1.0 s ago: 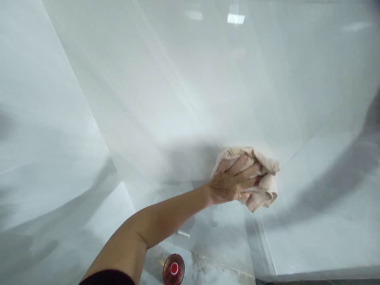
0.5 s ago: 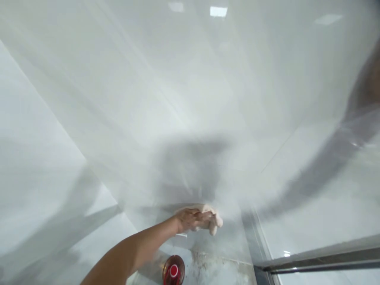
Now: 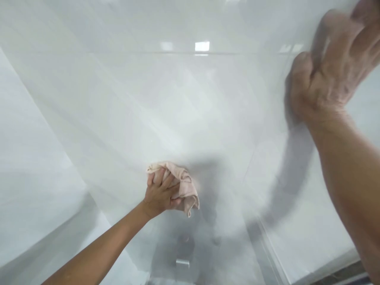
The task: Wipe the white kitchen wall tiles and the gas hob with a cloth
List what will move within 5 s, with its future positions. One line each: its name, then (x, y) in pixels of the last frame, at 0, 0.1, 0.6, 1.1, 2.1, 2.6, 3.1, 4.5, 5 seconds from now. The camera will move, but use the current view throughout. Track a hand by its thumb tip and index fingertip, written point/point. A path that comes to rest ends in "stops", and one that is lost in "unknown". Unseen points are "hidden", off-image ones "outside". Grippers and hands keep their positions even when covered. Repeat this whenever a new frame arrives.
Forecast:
beige cleaning cloth: (175, 186) (188, 170) (235, 144) (265, 145) (327, 148) outside outside (340, 210) (343, 247)
left hand: (183, 197)/(181, 185) (200, 180)/(197, 165) (250, 156)/(253, 134) unknown
right hand: (302, 56)/(343, 12) (296, 60)/(327, 20) (290, 65)/(311, 29) unknown

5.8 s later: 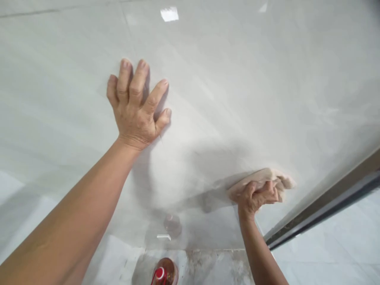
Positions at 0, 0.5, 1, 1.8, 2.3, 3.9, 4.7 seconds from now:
beige cleaning cloth: (262, 184) (191, 206) (254, 182) (181, 206) (182, 146) hidden hidden
left hand: (171, 115)/(162, 86) (172, 111)/(169, 84) (174, 113)/(170, 85) (170, 114)/(170, 88) (160, 109)/(160, 84) (162, 113)/(144, 80) (73, 127)/(50, 97)
right hand: (253, 182)/(266, 180) (190, 203)/(184, 205) (253, 170)/(246, 176) (170, 208)/(167, 205) (177, 161)/(167, 158) unknown

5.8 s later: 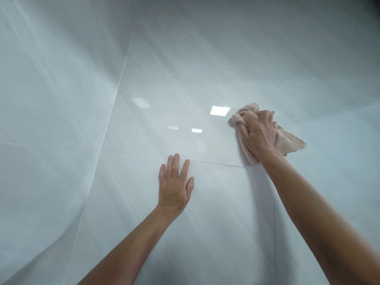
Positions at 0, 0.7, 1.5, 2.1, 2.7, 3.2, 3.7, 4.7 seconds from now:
beige cleaning cloth: (264, 135) (293, 131) (267, 132) (258, 112) (210, 106) (258, 118) (266, 131) (271, 138)
left hand: (191, 178)/(189, 160) (191, 178)/(189, 160) (189, 177)/(188, 160) (190, 179)/(189, 161) (206, 178)/(206, 159) (187, 179)/(187, 163) (199, 117)/(199, 113) (196, 103)/(201, 105)
right hand: (243, 122)/(244, 116) (268, 116)/(271, 111) (246, 120)/(247, 114) (234, 103)/(236, 97) (184, 117)/(178, 106) (236, 111)/(235, 103) (243, 123)/(243, 114) (244, 130)/(242, 123)

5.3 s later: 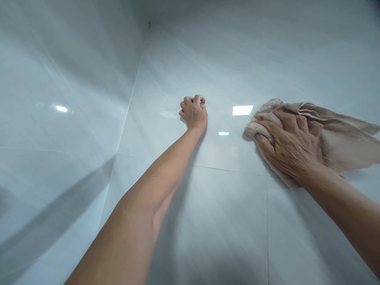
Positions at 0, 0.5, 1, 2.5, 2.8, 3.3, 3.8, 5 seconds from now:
beige cleaning cloth: (308, 141) (305, 141) (303, 141) (298, 142) (300, 142) (302, 142) (306, 141) (300, 142)
left hand: (197, 106)/(204, 104) (197, 105)/(205, 103) (197, 105)/(204, 103) (197, 104)/(205, 105) (196, 104)/(204, 103) (205, 105)/(208, 106) (203, 104)/(205, 103) (199, 104)/(205, 102)

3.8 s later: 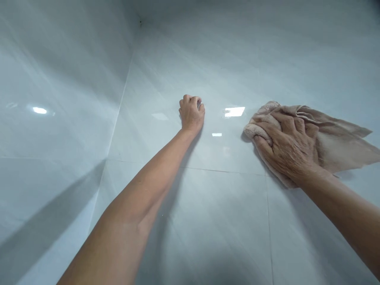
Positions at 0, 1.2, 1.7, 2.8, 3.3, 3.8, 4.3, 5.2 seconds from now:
left hand: (200, 106)/(202, 104) (196, 105)/(202, 104) (196, 105)/(202, 109) (220, 120)/(224, 113) stops

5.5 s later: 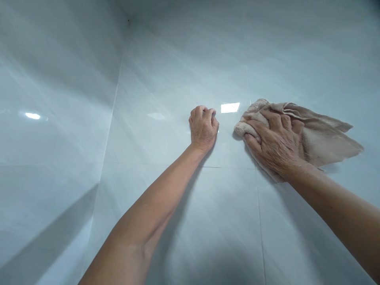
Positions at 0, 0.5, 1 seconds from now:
left hand: (210, 118)/(216, 116) (218, 120)/(221, 108) (211, 116)/(214, 112)

